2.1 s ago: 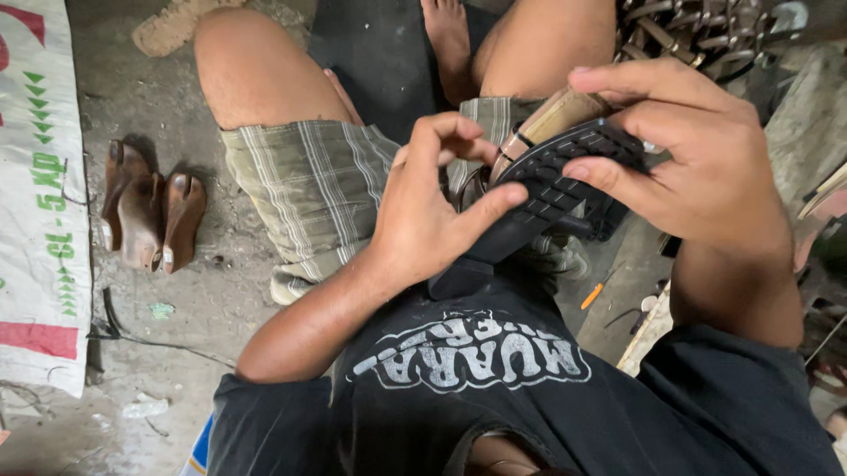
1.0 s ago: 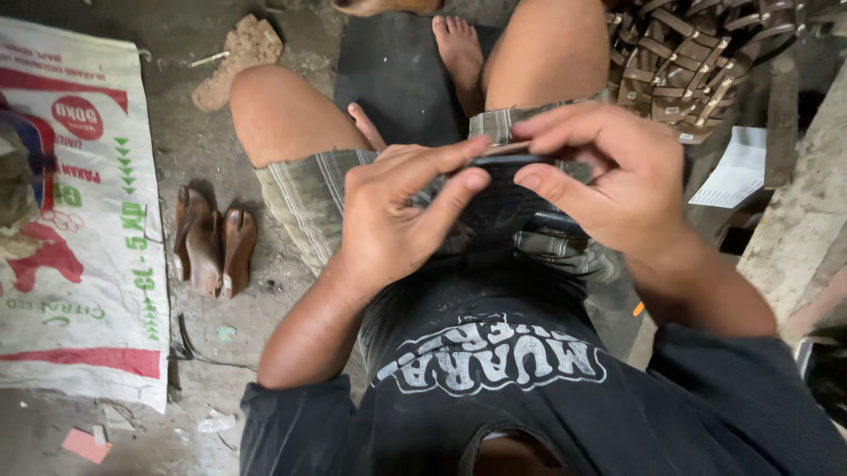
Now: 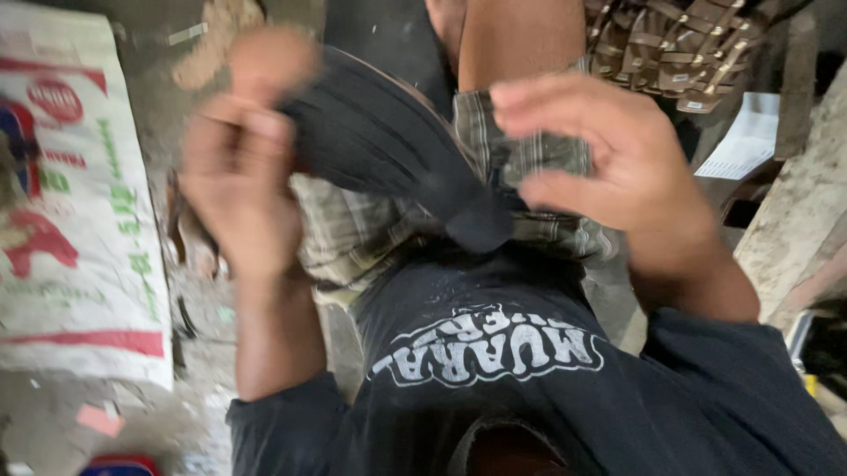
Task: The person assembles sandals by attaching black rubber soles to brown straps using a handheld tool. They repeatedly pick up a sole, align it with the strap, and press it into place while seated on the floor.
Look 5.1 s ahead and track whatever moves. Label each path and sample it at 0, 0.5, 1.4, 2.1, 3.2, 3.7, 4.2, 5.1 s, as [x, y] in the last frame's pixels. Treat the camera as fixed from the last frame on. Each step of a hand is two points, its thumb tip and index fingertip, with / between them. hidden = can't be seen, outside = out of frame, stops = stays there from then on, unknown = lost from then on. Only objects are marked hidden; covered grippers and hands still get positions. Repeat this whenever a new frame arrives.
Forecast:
brown strappy sandal with black sole: [384, 145] [416, 144] [446, 151] [468, 135] [509, 174] [471, 144] [484, 172] [498, 155]
left hand: [277, 126]/[272, 117] [421, 168]/[395, 134] [491, 163]/[473, 150] [497, 157]/[495, 110] [484, 230]/[439, 169] [484, 167]/[441, 137] [477, 205]/[461, 171] [451, 231]/[468, 191]
right hand: [524, 204]/[514, 124] [502, 144]/[513, 101] [527, 170]/[526, 131] [547, 145]/[538, 111] [534, 203]/[545, 135] [493, 148]/[491, 126] [487, 193]/[502, 163] [483, 209]/[506, 180]

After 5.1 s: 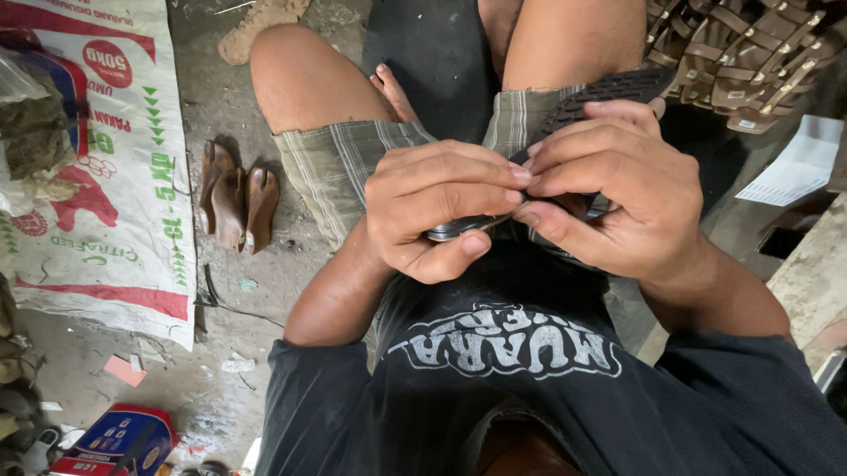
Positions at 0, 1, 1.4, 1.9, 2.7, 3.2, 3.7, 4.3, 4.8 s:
brown strappy sandal with black sole: [543, 159] [516, 162] [531, 86] [485, 96] [485, 136] [482, 113] [431, 188] [447, 195] [446, 197]
black-handled hand tool: hidden hidden hidden hidden hidden hidden hidden [577, 236] [543, 262]
left hand: [489, 230]/[509, 192] [485, 175]/[501, 130] [486, 184]/[456, 86] [446, 142]/[454, 91] [440, 107]/[459, 77] [443, 105]/[400, 33] [433, 158]/[392, 68] [466, 260]/[422, 123] [471, 263]/[427, 135]
right hand: [520, 211]/[547, 184] [523, 139]/[528, 128] [578, 170]/[575, 89] [539, 160]/[517, 130] [531, 165]/[537, 157] [520, 169]/[530, 131] [541, 223]/[504, 190] [529, 247]/[524, 226] [495, 264]/[493, 253]

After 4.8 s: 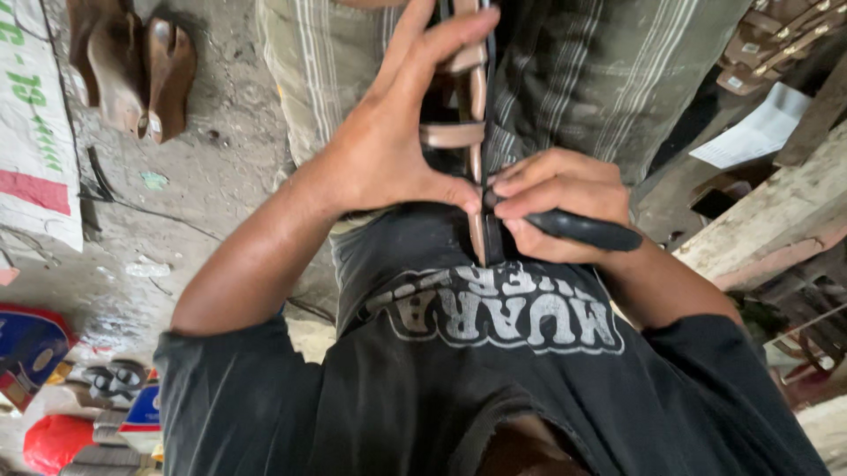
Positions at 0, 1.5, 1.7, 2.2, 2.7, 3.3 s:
brown strappy sandal with black sole: [471, 126] [468, 112] [466, 109] [465, 121] [519, 95] [550, 116]
black-handled hand tool: [566, 225] [598, 136] [601, 138] [625, 91] [675, 128] [693, 190]
left hand: [479, 212]/[470, 29] [479, 147]/outside [482, 138]/outside [482, 106]/outside [526, 128]/outside [547, 167]/[581, 70]
right hand: [507, 216]/[508, 205] [525, 145]/[526, 125] [527, 145]/[528, 128] [533, 116]/[532, 93] [597, 132]/[596, 108] [604, 177]/[612, 164]

